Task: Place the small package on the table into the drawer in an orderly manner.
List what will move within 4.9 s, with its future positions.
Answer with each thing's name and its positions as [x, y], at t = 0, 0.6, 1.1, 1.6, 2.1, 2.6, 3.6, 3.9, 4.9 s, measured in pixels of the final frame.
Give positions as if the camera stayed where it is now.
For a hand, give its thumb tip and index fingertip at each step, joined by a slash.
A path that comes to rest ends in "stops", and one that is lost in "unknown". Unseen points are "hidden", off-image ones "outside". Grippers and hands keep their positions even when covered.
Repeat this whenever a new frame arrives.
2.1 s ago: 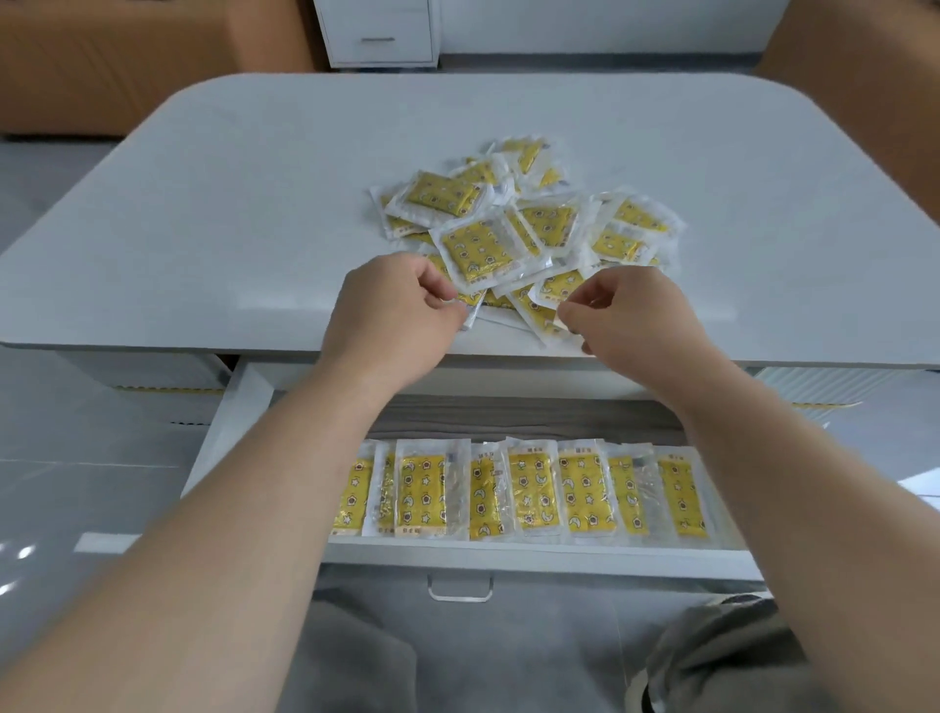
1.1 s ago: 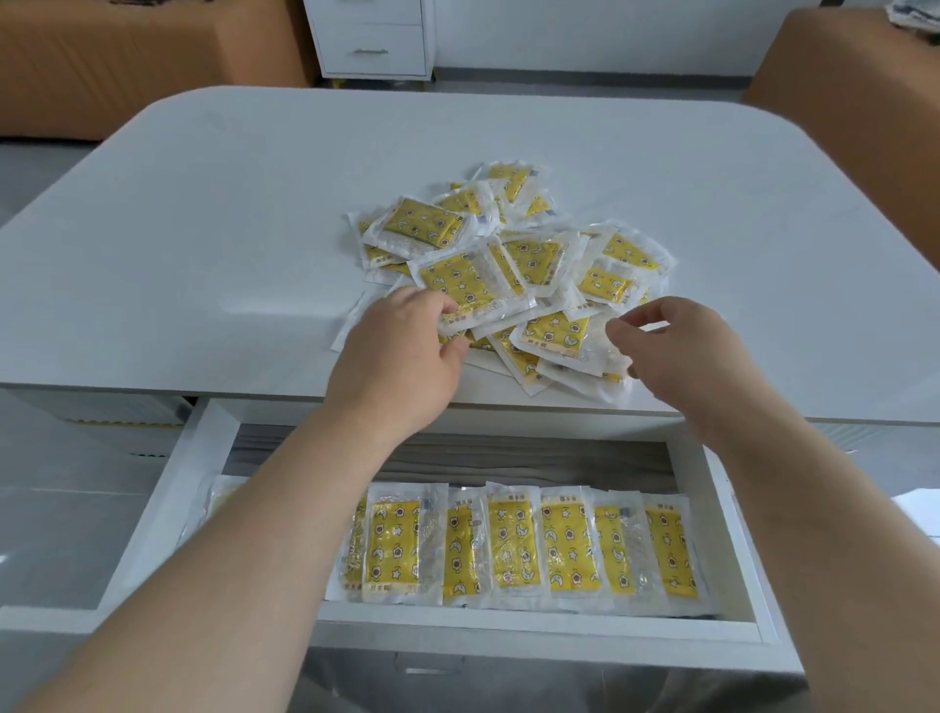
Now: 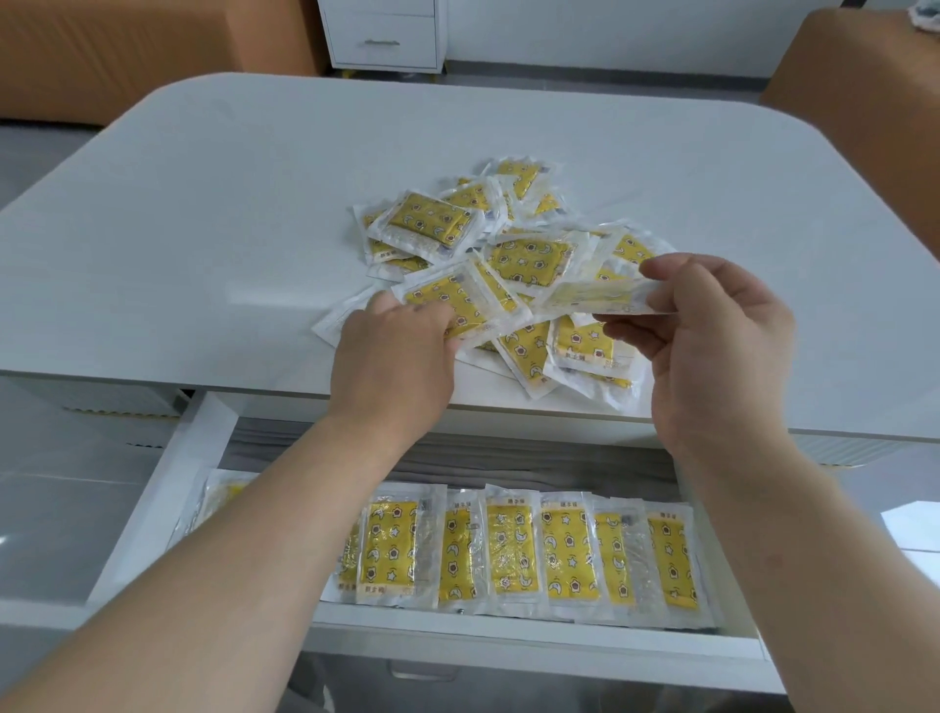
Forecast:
yellow sachet in clear wrapper: [595, 297] [550, 303] [523, 319] [445, 382] [330, 536] [324, 553] [318, 572] stops
yellow sachet in clear wrapper: [445, 306] [420, 255] [403, 293] [324, 386] [227, 461] [225, 492] [300, 543] [281, 564] [281, 564]
yellow sachet in clear wrapper: [496, 287] [496, 287] [496, 287] [496, 287] [496, 287] [496, 287] [496, 287] [496, 287] [431, 330]
left hand: [456, 330]/[448, 331] [381, 252]/[385, 267] [392, 300]/[351, 265] [339, 368]/[312, 332] [226, 452]/[241, 435] [226, 471]/[223, 442] [304, 532]/[276, 464] [369, 454]/[335, 431] [427, 402]/[418, 350]
right hand: [655, 299]/[644, 280] [596, 324]/[584, 314] [541, 303]/[581, 336] [465, 391]/[491, 313] [365, 501]/[373, 487] [362, 520]/[376, 485] [408, 497]/[420, 495] [424, 446]/[430, 437] [483, 327]/[513, 328]

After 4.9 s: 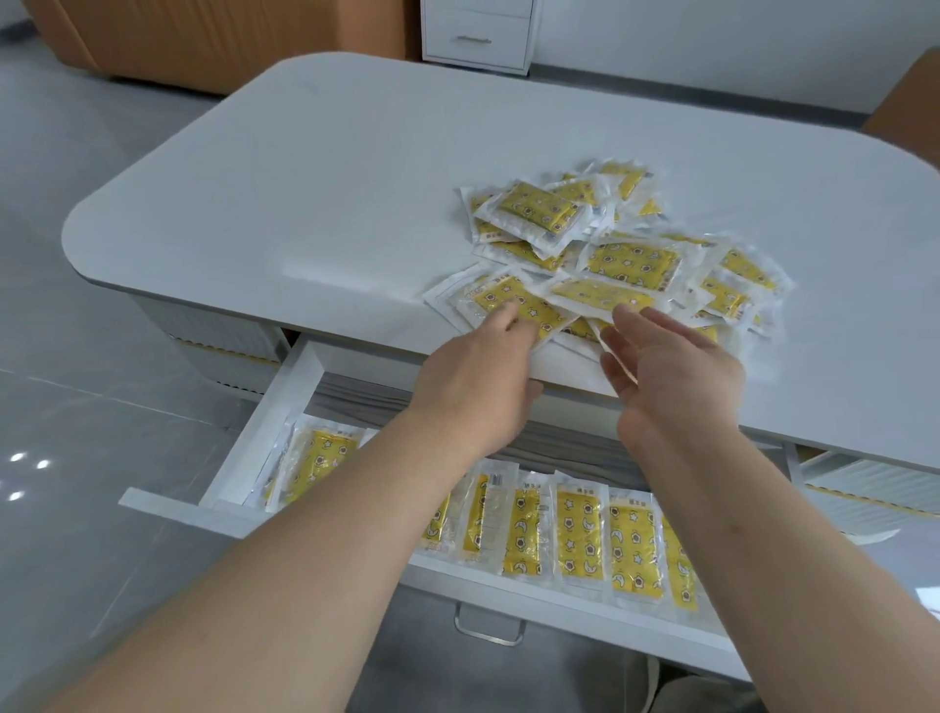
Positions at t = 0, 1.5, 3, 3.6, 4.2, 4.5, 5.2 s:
yellow sachet in clear wrapper: [599, 295] [589, 339] [334, 480] [343, 495] stops
yellow sachet in clear wrapper: [517, 304] [520, 295] [255, 403] [285, 475] [294, 500] stops
yellow sachet in clear wrapper: [452, 294] [452, 294] [452, 294] [452, 294] [452, 294] [452, 294] [499, 310]
left hand: [534, 376]/[529, 327] [487, 255]/[490, 277] [255, 384]/[251, 357] [266, 453]/[291, 442] [295, 460]/[308, 458] [479, 372]/[480, 339] [509, 377]/[509, 338]
right hand: [607, 311]/[632, 316] [599, 334]/[598, 334] [363, 474]/[332, 448] [384, 470]/[361, 451] [455, 424]/[439, 416] [568, 378]/[554, 364] [629, 346]/[628, 335]

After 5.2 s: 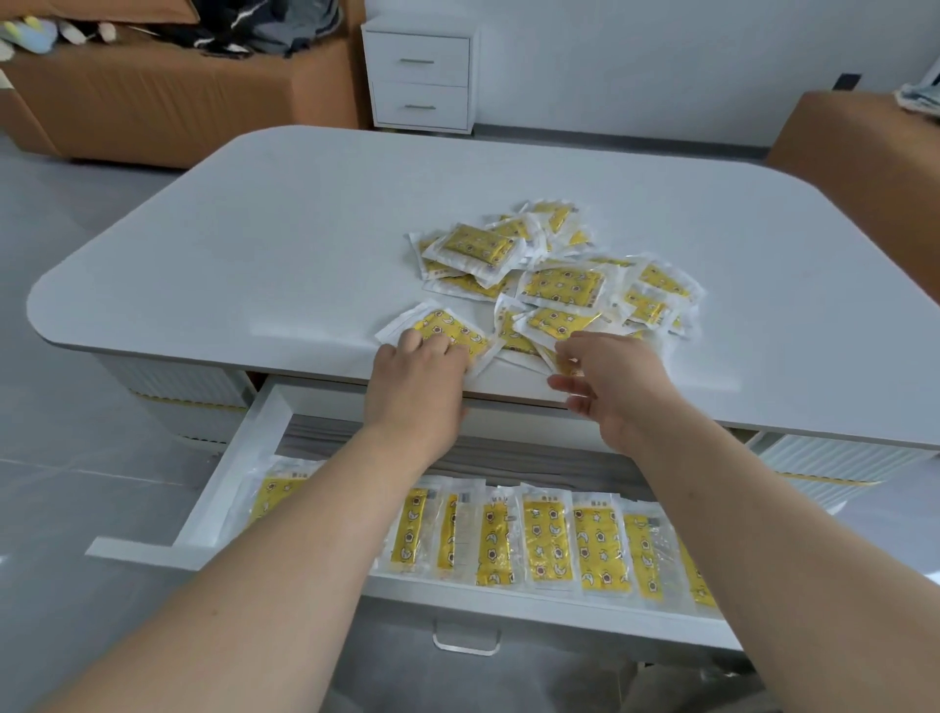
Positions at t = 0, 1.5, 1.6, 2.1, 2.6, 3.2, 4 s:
yellow sachet in clear wrapper: [448, 335] [339, 440] [344, 461] [370, 508] [387, 524] stops
yellow sachet in clear wrapper: [561, 323] [417, 401] [419, 415] [444, 454] [456, 480] [428, 526] [435, 529]
left hand: [462, 394]/[458, 358] [342, 444]/[307, 378] [345, 466]/[316, 377] [361, 503]/[332, 426] [384, 531]/[356, 456] [348, 467]/[324, 419] [498, 375]/[497, 349]
right hand: [562, 354]/[561, 345] [435, 413]/[423, 402] [429, 413]/[419, 407] [459, 445]/[458, 414] [470, 476]/[469, 441] [456, 515]/[463, 482] [559, 366]/[575, 353]

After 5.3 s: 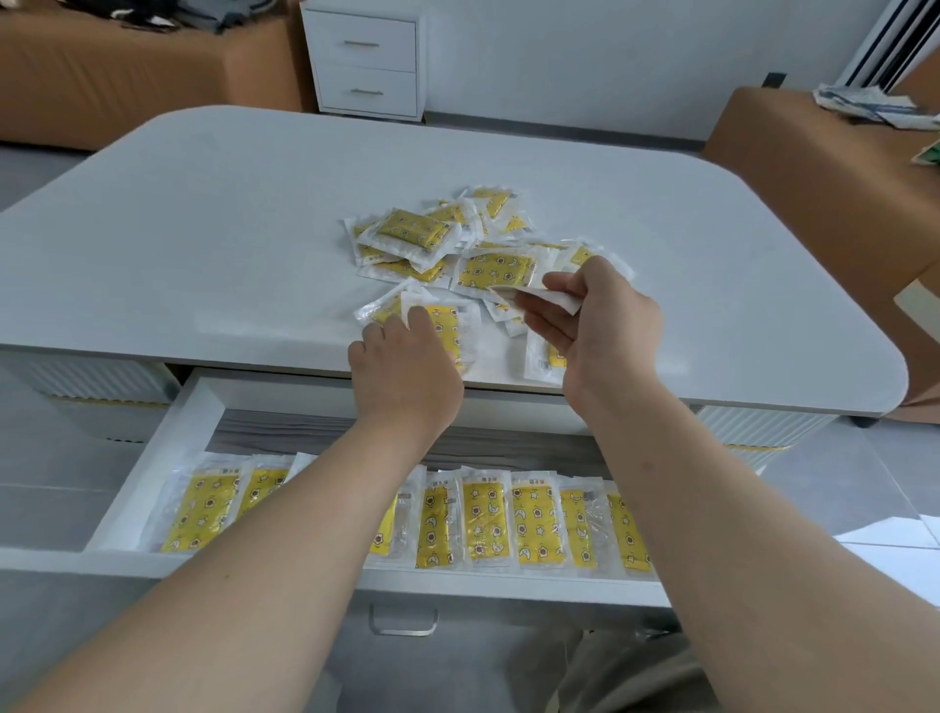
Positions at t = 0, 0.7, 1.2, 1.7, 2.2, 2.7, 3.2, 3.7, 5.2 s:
yellow sachet in clear wrapper: [439, 332] [433, 309] [392, 335] [349, 346] [354, 356] [452, 503] [468, 524] stops
yellow sachet in clear wrapper: [540, 298] [512, 284] [479, 356] [431, 508] [409, 520] stops
yellow sachet in clear wrapper: [549, 357] [549, 357] [549, 357] [549, 357] [549, 357] [549, 357] [549, 357] [559, 351] [516, 331]
yellow sachet in clear wrapper: [385, 310] [385, 310] [385, 310] [385, 310] [385, 310] [385, 310] [385, 310] [385, 310] [427, 348]
left hand: [436, 350]/[417, 332] [428, 336]/[405, 260] [382, 317]/[368, 307] [334, 330]/[330, 316] [344, 339]/[342, 333] [452, 508]/[431, 477] [465, 523]/[452, 452] [493, 374]/[480, 381] [436, 358]/[401, 338]
right hand: [570, 290]/[549, 286] [519, 294]/[567, 280] [482, 346]/[486, 335] [437, 492]/[447, 466] [417, 501]/[441, 447] [564, 466]/[558, 468] [581, 446]/[586, 450] [575, 332]/[583, 339] [512, 326]/[522, 314]

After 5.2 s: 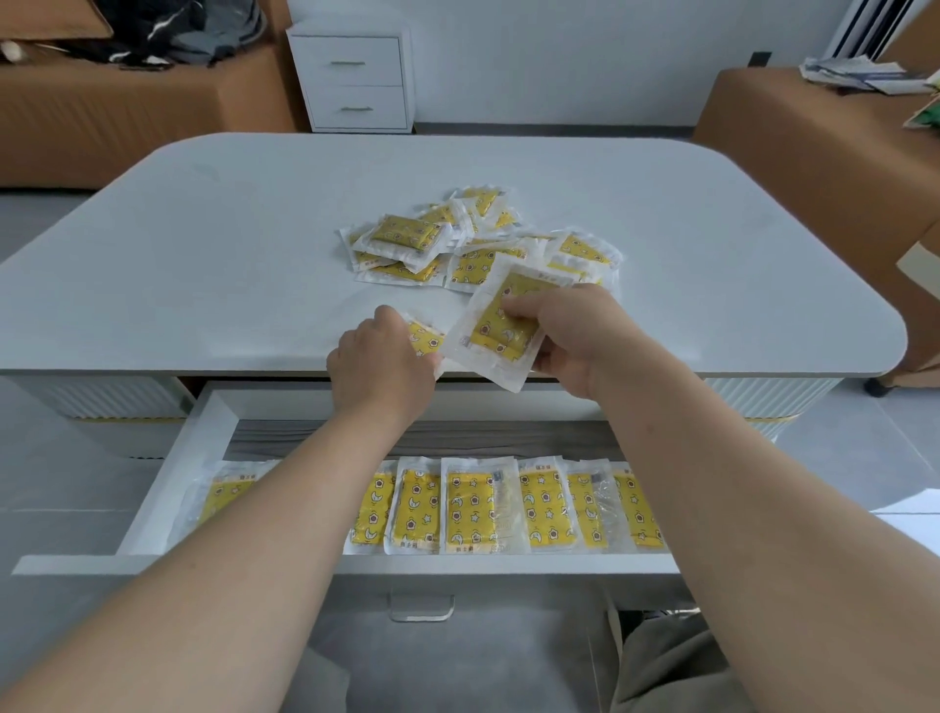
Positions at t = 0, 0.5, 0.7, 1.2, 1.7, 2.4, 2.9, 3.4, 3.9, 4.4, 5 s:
yellow sachet in clear wrapper: [507, 318] [512, 327] [523, 359] [531, 450] [531, 497] [527, 505] stops
yellow sachet in clear wrapper: [421, 340] [415, 348] [402, 358] [387, 382] [397, 386] [433, 390] [561, 464] [587, 508] stops
yellow sachet in clear wrapper: [482, 265] [482, 265] [482, 265] [482, 265] [482, 265] [482, 265] [482, 265] [482, 265] [482, 265] [486, 277] [474, 350]
left hand: [433, 351]/[399, 334] [411, 352]/[390, 305] [404, 330]/[398, 325] [392, 354]/[381, 342] [400, 354]/[392, 346] [441, 367]/[432, 357] [481, 370]/[458, 356] [493, 366]/[473, 352] [485, 318]/[479, 292] [515, 314]/[500, 273] [483, 371]/[464, 368]
right hand: [502, 313]/[511, 301] [500, 322]/[509, 307] [521, 359]/[512, 334] [533, 450]/[536, 414] [529, 492]/[536, 446] [485, 457]/[485, 425] [563, 469]/[589, 473] [587, 506]/[623, 519] [553, 327]/[560, 332] [553, 302]/[553, 287] [498, 321]/[501, 278]

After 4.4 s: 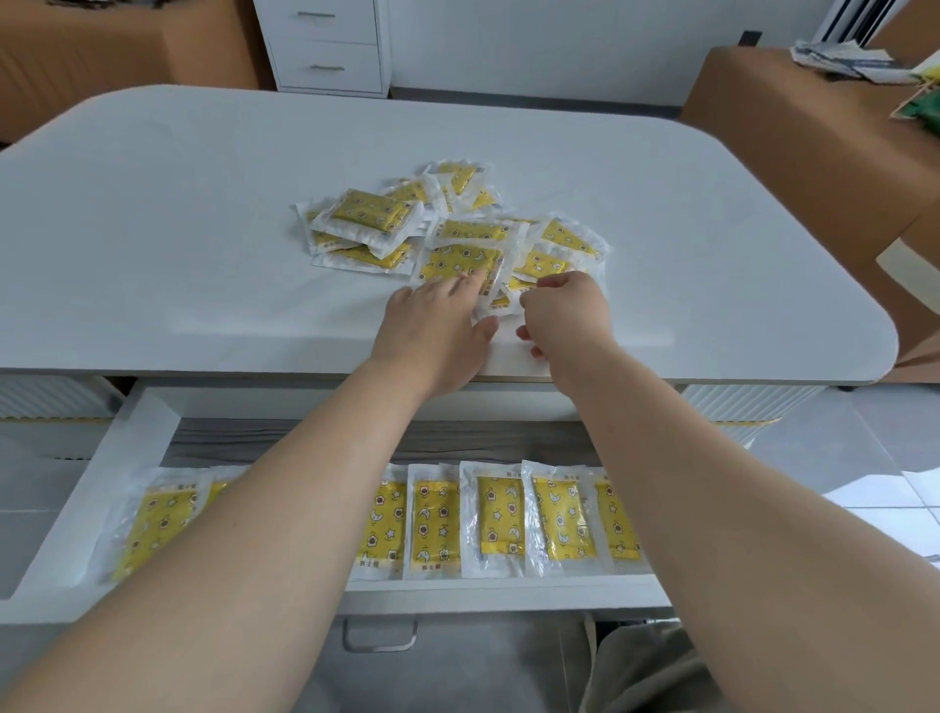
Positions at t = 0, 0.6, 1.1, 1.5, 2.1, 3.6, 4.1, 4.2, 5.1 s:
yellow sachet in clear wrapper: [460, 266] [444, 353] [381, 377] [351, 340] [360, 298] [452, 464] [452, 458] [454, 456] [583, 520]
yellow sachet in clear wrapper: [474, 231] [474, 231] [459, 274] [427, 318] [419, 346] [610, 521] [616, 529] [616, 533] hidden
left hand: [492, 310]/[476, 262] [453, 377]/[432, 372] [377, 418]/[374, 367] [336, 347]/[356, 330] [354, 307]/[354, 287] [445, 424]/[447, 419] [447, 452]/[444, 429] [450, 448]/[453, 429] [464, 441]/[453, 423]
right hand: [535, 298]/[534, 280] [472, 318]/[476, 269] [430, 327]/[464, 275] [434, 341]/[448, 323] [419, 311]/[407, 337] [606, 499]/[605, 489] [612, 495]/[597, 459] [569, 491]/[545, 459] [587, 522]/[612, 516]

